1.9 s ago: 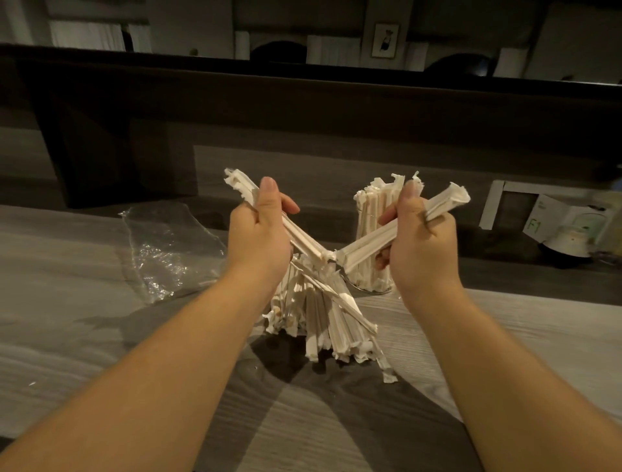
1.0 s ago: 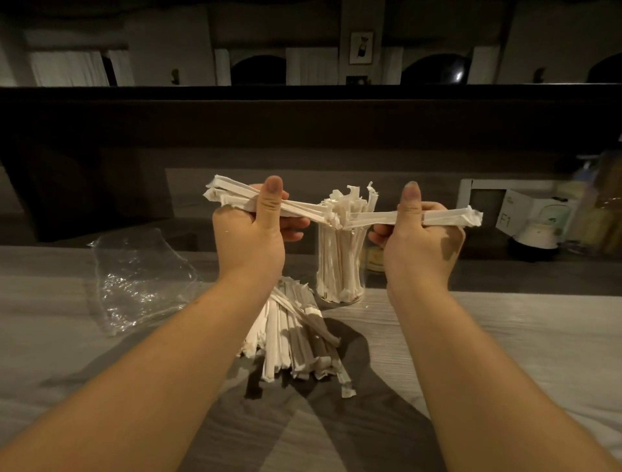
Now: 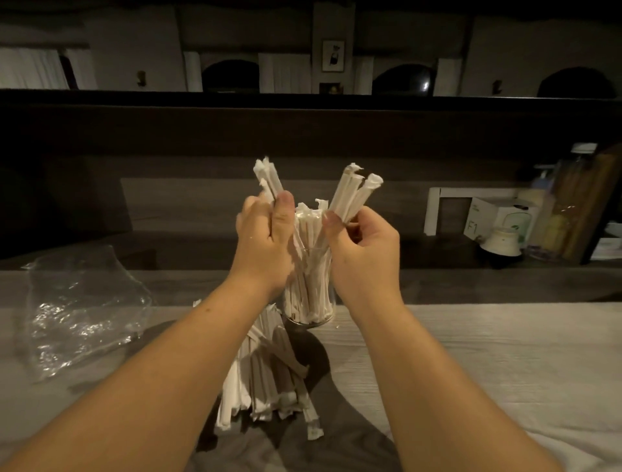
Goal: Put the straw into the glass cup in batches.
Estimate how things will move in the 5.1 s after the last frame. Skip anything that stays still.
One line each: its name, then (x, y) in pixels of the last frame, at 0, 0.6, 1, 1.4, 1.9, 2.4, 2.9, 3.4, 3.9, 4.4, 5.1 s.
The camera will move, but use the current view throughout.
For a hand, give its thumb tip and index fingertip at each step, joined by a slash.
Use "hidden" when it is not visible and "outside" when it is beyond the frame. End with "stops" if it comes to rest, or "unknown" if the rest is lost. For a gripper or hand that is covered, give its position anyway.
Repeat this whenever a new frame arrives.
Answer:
clear glass cup: (309, 282) (309, 282) (309, 282) (309, 282) (305, 282) (298, 297) (300, 298) (259, 319) stops
bunch of paper-wrapped straws: (283, 212) (294, 227) (294, 246) (296, 251) hidden hidden hidden hidden hidden hidden hidden
bunch of paper-wrapped straws: (339, 214) (322, 233) (311, 250) (312, 258) hidden hidden hidden hidden hidden hidden hidden
left hand: (290, 184)/(299, 210) (288, 215)/(294, 218) (292, 219)/(302, 210) (286, 207)/(287, 179) (298, 232)/(306, 184) (304, 228)/(318, 194) (296, 230)/(313, 216) (245, 242)/(247, 212) (210, 300)/(213, 274) (213, 307)/(206, 291) (230, 321)/(214, 316)
right hand: (330, 211)/(324, 218) (321, 219)/(315, 227) (321, 217)/(314, 221) (307, 227)/(307, 225) (319, 240)/(331, 194) (317, 233)/(298, 208) (323, 226)/(303, 221) (312, 220)/(309, 186) (266, 271)/(251, 248) (231, 327)/(232, 317) (227, 344)/(261, 346)

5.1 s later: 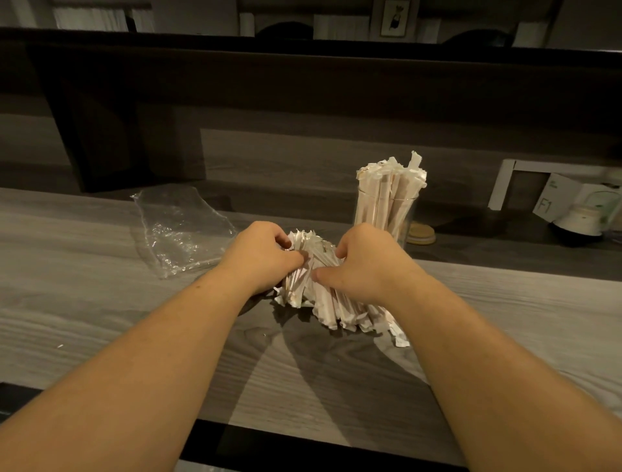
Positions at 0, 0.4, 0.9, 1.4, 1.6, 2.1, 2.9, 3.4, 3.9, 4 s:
bunch of paper-wrapped straws: hidden (301, 268) (293, 260) (288, 261) (288, 263) (288, 255) (292, 228) (288, 235) (279, 207) (274, 202)
bunch of paper-wrapped straws: hidden (358, 282) (364, 279) (369, 276) (370, 271) (365, 263) (370, 219) (360, 235) (385, 217) (382, 211)
left hand: (309, 254)/(293, 249) (320, 258)/(302, 244) (293, 252)/(293, 230) (300, 242)/(296, 232) (321, 261)/(305, 244) (298, 250)/(302, 251) (299, 203)/(306, 201) (307, 196)/(307, 216) (262, 171)/(289, 201) (258, 169)/(286, 196)
right hand: (310, 269)/(341, 275) (325, 271)/(347, 282) (346, 261)/(349, 268) (347, 250)/(344, 255) (350, 245)/(352, 234) (338, 238)/(341, 238) (350, 195)/(340, 210) (327, 212)/(337, 237) (383, 177)/(369, 211) (385, 170)/(366, 209)

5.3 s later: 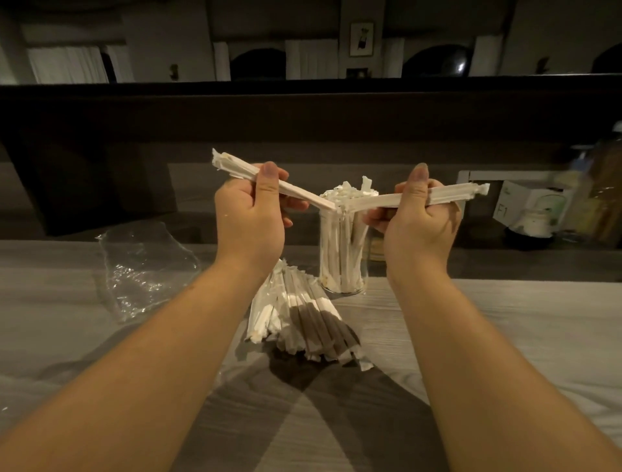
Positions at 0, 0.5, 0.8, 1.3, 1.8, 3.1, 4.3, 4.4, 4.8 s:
bunch of paper-wrapped straws: (275, 183) (308, 185) (312, 172) (331, 200) (334, 220) hidden hidden hidden hidden
bunch of paper-wrapped straws: (416, 198) (400, 202) (387, 189) (370, 203) (360, 221) hidden hidden hidden hidden
left hand: (262, 160)/(288, 177) (307, 167)/(320, 178) (315, 153)/(314, 157) (334, 180)/(331, 205) (341, 181)/(344, 192) (327, 201)/(336, 178) (275, 265)/(274, 264) (272, 269)/(270, 276) (280, 282)/(270, 282)
right hand: (425, 164)/(405, 184) (396, 178)/(392, 183) (369, 180)/(375, 188) (365, 187)/(359, 206) (374, 181)/(363, 200) (356, 195)/(357, 196) (285, 267)/(288, 264) (291, 270)/(290, 274) (280, 289)/(310, 301)

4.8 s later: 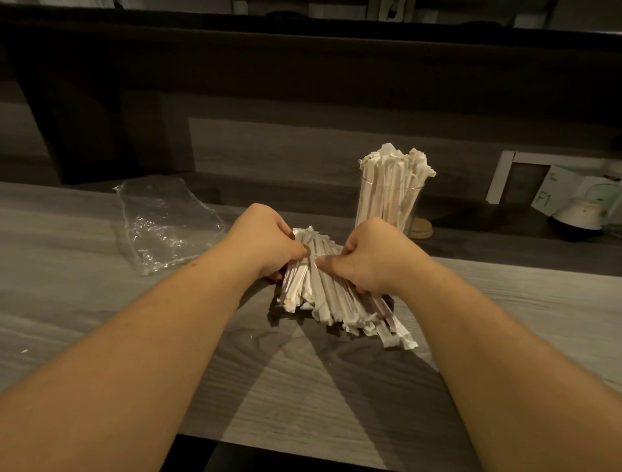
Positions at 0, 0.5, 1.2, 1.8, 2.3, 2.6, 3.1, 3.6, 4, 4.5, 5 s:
bunch of paper-wrapped straws: hidden hidden (291, 271) (286, 268) (286, 262) (279, 242) (279, 227) (281, 192) (283, 213) (288, 175) (312, 161)
bunch of paper-wrapped straws: hidden (346, 276) (348, 262) (353, 268) (353, 265) (355, 242) (359, 228) (363, 212) (361, 224) (393, 184) (456, 164)
left hand: (312, 248)/(301, 248) (303, 260)/(296, 245) (309, 251)/(298, 258) (304, 249)/(295, 259) (296, 254)/(291, 258) (290, 220)/(295, 220) (292, 199)/(296, 200) (294, 152)/(303, 189) (294, 165)/(303, 200) (282, 137)/(297, 168) (306, 128)/(323, 151)
right hand: (314, 255)/(344, 271) (339, 260)/(345, 274) (334, 249)/(334, 253) (330, 250)/(333, 259) (332, 249)/(338, 258) (340, 222)/(337, 234) (340, 206)/(337, 215) (339, 183)/(339, 208) (342, 190)/(330, 222) (389, 148)/(369, 176) (464, 126)/(433, 152)

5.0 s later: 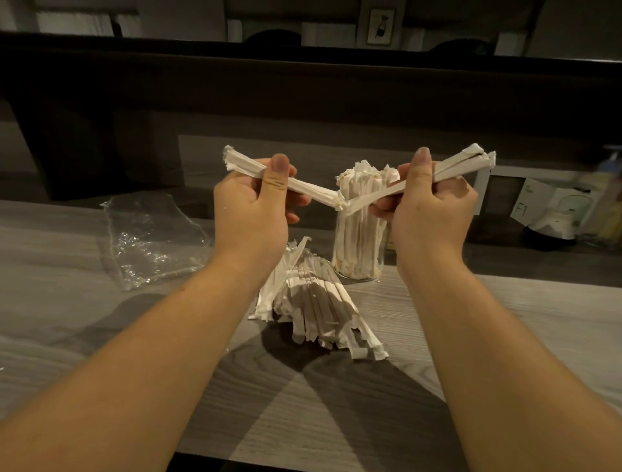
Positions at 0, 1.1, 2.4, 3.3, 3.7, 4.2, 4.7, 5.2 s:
bunch of paper-wrapped straws: (284, 181) (321, 159) (356, 199) (358, 215) (360, 215) hidden hidden hidden
bunch of paper-wrapped straws: (420, 182) (403, 180) (377, 198) (371, 216) (372, 217) hidden hidden hidden
left hand: (276, 151)/(294, 171) (322, 130)/(336, 161) (359, 170)/(370, 177) (358, 178)/(360, 167) (355, 175)/(360, 161) (298, 205)/(311, 197) (296, 234)/(303, 223) (302, 262)/(290, 260)
right hand: (425, 147)/(399, 171) (401, 153)/(384, 183) (382, 173)/(385, 180) (373, 180)/(368, 192) (373, 180)/(374, 183) (360, 186)/(378, 172) (313, 222)/(319, 214) (312, 266)/(322, 281)

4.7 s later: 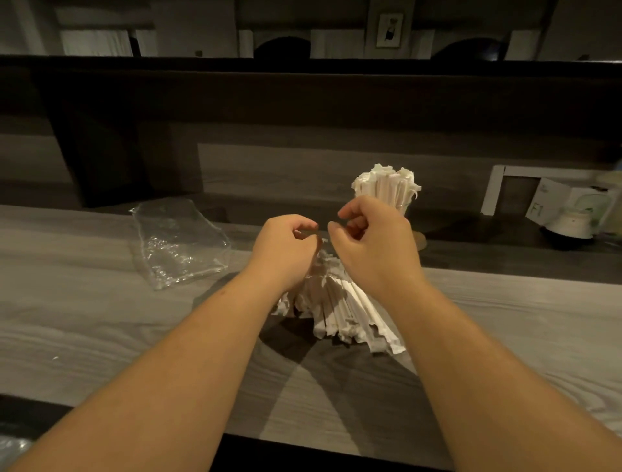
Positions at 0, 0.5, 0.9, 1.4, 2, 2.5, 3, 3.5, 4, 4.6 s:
bunch of paper-wrapped straws: hidden hidden hidden (292, 275) (288, 277) (294, 266) (290, 272) (293, 256) (297, 233) (271, 210)
bunch of paper-wrapped straws: hidden hidden hidden (350, 288) (348, 281) (346, 273) (348, 279) (350, 252) (353, 230) (361, 219)
left hand: (314, 235)/(320, 224) (320, 262)/(308, 260) (312, 265)/(306, 256) (307, 262)/(300, 236) (305, 270)/(302, 253) (298, 255)/(302, 245) (308, 262)/(304, 241) (303, 228)/(290, 206) (297, 197)/(298, 171) (292, 161)/(273, 162)
right hand: (331, 224)/(337, 215) (330, 266)/(340, 280) (322, 274)/(338, 282) (336, 272)/(337, 280) (332, 270)/(339, 279) (334, 261)/(331, 270) (323, 277)/(339, 279) (335, 237)/(336, 245) (330, 217)/(325, 225) (344, 205)/(334, 219)

